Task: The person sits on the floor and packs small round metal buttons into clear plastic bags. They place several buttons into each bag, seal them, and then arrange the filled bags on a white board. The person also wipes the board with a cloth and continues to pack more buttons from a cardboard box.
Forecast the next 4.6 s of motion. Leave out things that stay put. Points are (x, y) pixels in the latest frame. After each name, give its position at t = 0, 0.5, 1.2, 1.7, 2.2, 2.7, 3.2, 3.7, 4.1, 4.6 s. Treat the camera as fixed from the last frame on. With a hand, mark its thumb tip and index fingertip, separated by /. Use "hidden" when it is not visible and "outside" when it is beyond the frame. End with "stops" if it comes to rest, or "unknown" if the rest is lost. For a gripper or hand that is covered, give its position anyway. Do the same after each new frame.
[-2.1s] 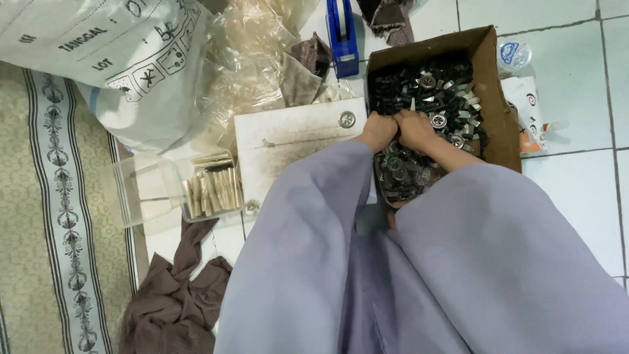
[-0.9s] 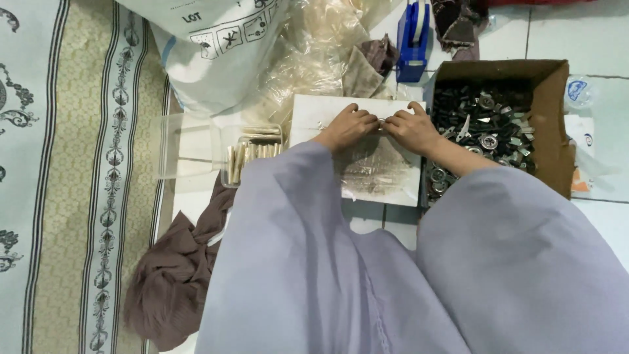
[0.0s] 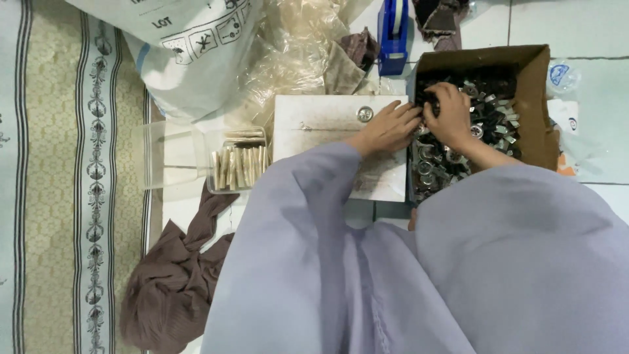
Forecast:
round silver metal button: hidden hidden (437, 135) (425, 114) (343, 117) (333, 116) stops
left hand: (412, 138)/(420, 119) (417, 156)/(416, 145) (424, 147)/(427, 143) (424, 121)/(421, 113) (339, 115)/(340, 107) (337, 144)/(333, 117) (369, 139)/(366, 109) (416, 163)/(420, 148) (412, 154)/(412, 150) (414, 149)/(413, 152)
right hand: (425, 104)/(426, 90) (433, 169)/(423, 142) (435, 149)/(438, 139) (424, 112)/(430, 102) (350, 144)/(346, 124) (345, 148)/(344, 118) (370, 140)/(370, 111) (439, 167)/(437, 153) (425, 162)/(422, 146) (426, 157)/(421, 152)

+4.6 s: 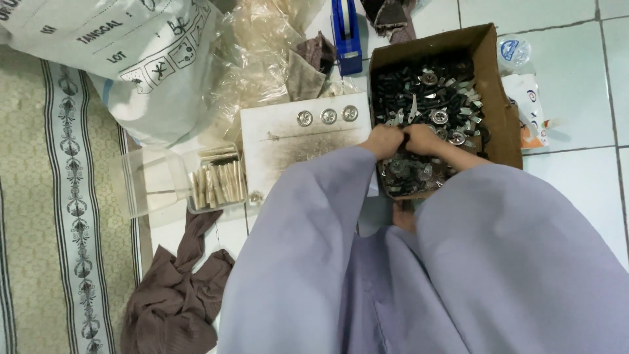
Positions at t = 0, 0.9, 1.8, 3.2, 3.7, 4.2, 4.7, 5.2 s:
round silver metal button: hidden (361, 110) (344, 120) hidden (349, 126) stops
left hand: (396, 137)/(396, 141) (367, 110)/(360, 112) (342, 129)/(338, 102) (361, 134)/(356, 103) (414, 134)/(418, 97) (393, 136)/(397, 129) (400, 133)/(403, 134) (361, 113)/(357, 108)
right hand: (408, 144)/(403, 140) (369, 109)/(369, 106) (350, 124)/(349, 112) (358, 126)/(357, 119) (424, 110)/(426, 93) (413, 144)/(406, 128) (412, 138)/(407, 131) (365, 115)/(364, 102)

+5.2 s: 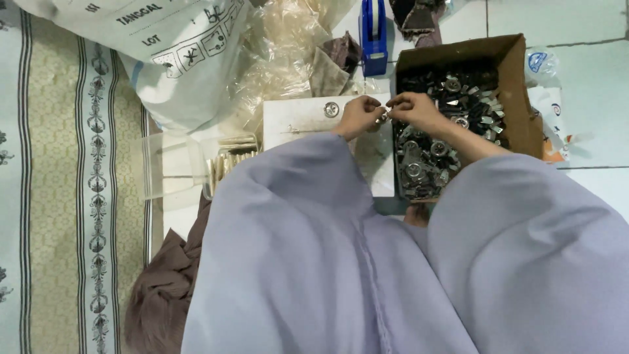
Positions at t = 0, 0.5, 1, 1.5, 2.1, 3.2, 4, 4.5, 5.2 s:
round silver metal button: (386, 111) (352, 119) (357, 127) (349, 124) stops
round silver metal button: hidden hidden hidden hidden hidden hidden (385, 107) (333, 124) hidden
left hand: (385, 112)/(380, 108) (350, 128)/(348, 118) (351, 144)/(357, 125) (353, 141)/(355, 113) (387, 127)/(387, 94) (410, 151)/(417, 144) (381, 109)/(382, 103) (325, 129)/(326, 123) (332, 138)/(332, 116)
right hand: (390, 115)/(389, 101) (359, 129)/(358, 122) (363, 146)/(357, 132) (363, 137)/(362, 111) (413, 103)/(420, 80) (426, 166)/(433, 152) (389, 107)/(390, 102) (338, 128)/(334, 124) (344, 133)/(341, 122)

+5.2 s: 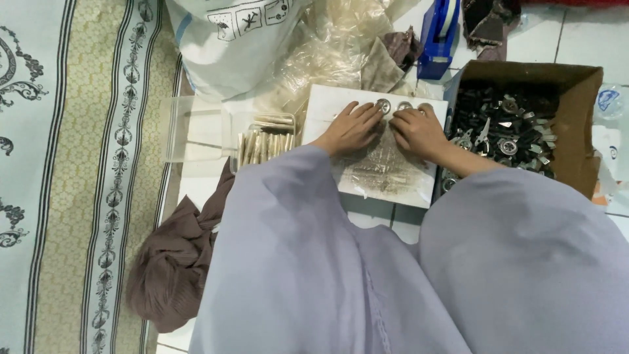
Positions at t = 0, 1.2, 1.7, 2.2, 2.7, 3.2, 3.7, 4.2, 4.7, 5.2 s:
round silver metal button: hidden hidden hidden hidden hidden (493, 127) (428, 118) (409, 141) (408, 133) (408, 133)
left hand: (377, 135)/(384, 112) (386, 128)/(390, 104) (422, 128)/(430, 100) (457, 163)/(465, 151) (457, 149)/(465, 140) (480, 135)/(489, 121) (414, 124)/(416, 121) (384, 148)/(399, 130) (395, 125)/(400, 99) (398, 123)/(402, 96)
right hand: (392, 132)/(390, 120) (397, 128)/(398, 108) (446, 111)/(455, 95) (472, 172)/(475, 145) (467, 159)/(472, 140) (482, 136)/(480, 126) (430, 123)/(426, 121) (413, 144)/(408, 137) (403, 133)/(409, 107) (403, 128)/(409, 102)

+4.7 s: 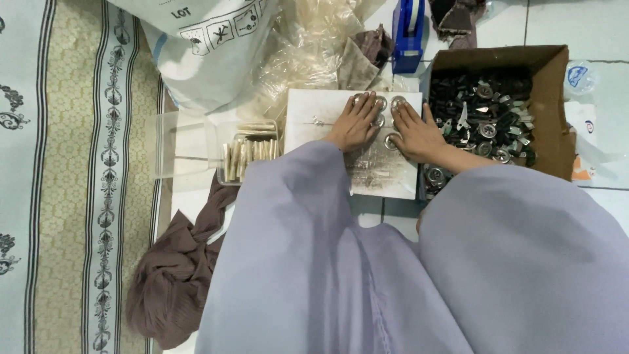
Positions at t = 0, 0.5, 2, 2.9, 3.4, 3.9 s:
round silver metal button: hidden hidden hidden hidden (446, 118) (385, 110)
left hand: (380, 128)/(382, 102) (382, 125)/(384, 99) (423, 148)/(425, 148) (429, 144)/(429, 147) (444, 116)/(448, 103) (387, 116)/(385, 108)
right hand: (387, 135)/(392, 110) (388, 130)/(391, 105) (434, 163)/(439, 144) (438, 150)/(434, 142) (451, 115)/(452, 104) (389, 115)/(390, 110)

